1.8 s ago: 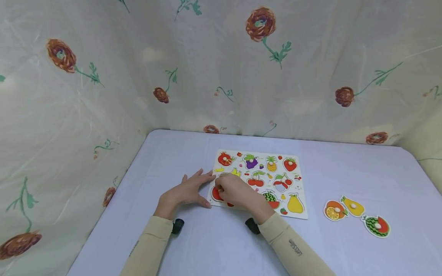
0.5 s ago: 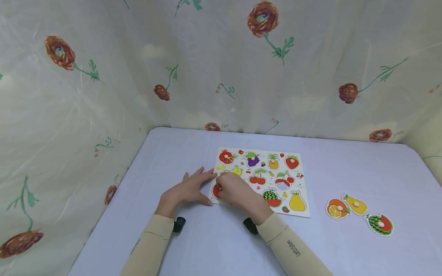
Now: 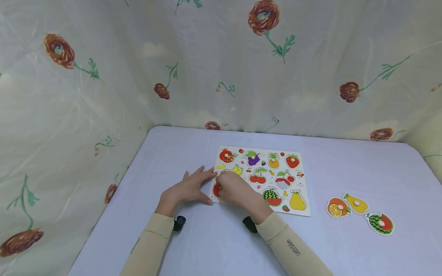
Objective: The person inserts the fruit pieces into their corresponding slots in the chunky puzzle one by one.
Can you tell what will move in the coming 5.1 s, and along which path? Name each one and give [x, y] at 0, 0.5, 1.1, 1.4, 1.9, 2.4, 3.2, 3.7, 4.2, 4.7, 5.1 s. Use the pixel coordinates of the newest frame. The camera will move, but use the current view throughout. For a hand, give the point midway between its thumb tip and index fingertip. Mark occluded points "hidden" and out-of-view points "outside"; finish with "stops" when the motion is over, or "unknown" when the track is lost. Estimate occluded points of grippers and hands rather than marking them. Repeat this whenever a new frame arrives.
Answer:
right hand: [228, 185] [227, 185] [228, 185] [228, 184] [228, 185] [228, 185] [236, 184] [246, 184] [253, 186] [260, 186] [266, 185]

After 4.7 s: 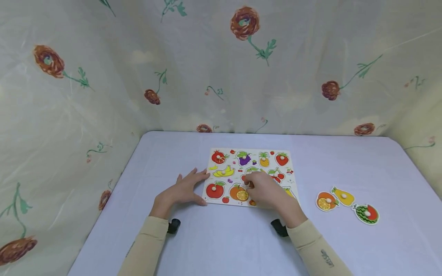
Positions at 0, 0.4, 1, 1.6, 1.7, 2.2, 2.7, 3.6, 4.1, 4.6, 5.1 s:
right hand: [251, 184] [258, 184] [270, 183] [283, 180] [285, 179] [297, 179] [309, 183] [325, 192] [329, 194] stops

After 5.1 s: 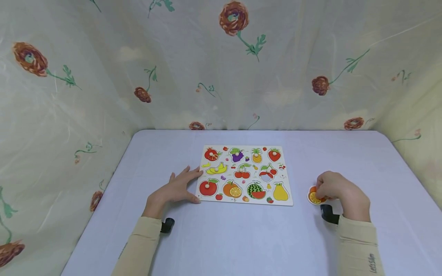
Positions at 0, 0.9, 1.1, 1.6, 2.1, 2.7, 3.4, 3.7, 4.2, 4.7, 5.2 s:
orange fruit puzzle piece: [318, 195] [318, 192] [316, 190] [309, 190] [303, 189] [291, 188] [281, 188] [276, 187] [273, 187] [263, 185] [255, 186]
right hand: [320, 191] [319, 188] [318, 186] [311, 185] [305, 185] [295, 184] [284, 182] [280, 183] [275, 182] [268, 181] [259, 182]

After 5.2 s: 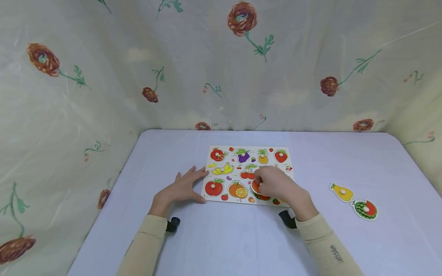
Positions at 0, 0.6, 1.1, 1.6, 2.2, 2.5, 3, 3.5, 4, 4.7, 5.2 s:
orange fruit puzzle piece: [261, 188] [253, 187] [247, 188] [243, 189] [238, 190] stops
right hand: [264, 184] [258, 184] [253, 185] [250, 185] [245, 186] [243, 186] [241, 187] [241, 187] [241, 186] [241, 187] [248, 185]

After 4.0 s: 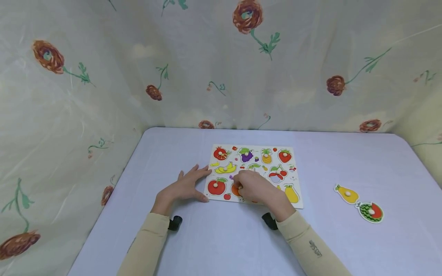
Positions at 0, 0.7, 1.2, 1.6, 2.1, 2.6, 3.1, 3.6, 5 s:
right hand: [244, 186] [244, 186] [251, 185] [258, 185] [274, 183] [288, 183] [303, 183] [320, 183] [360, 197]

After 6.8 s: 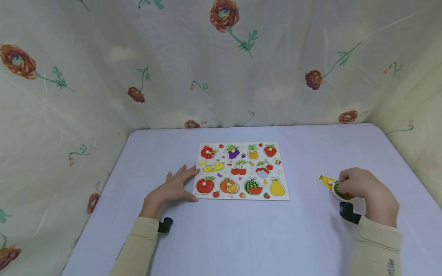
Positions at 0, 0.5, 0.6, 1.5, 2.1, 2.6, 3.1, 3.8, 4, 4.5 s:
watermelon puzzle piece: [343, 190] [329, 185] [326, 185] [299, 181] [288, 180] [276, 181] [269, 182] [260, 183] [257, 184] [253, 186]
right hand: [344, 186] [329, 181] [325, 180] [299, 177] [289, 176] [278, 177] [271, 178] [263, 180] [261, 180] [256, 181]

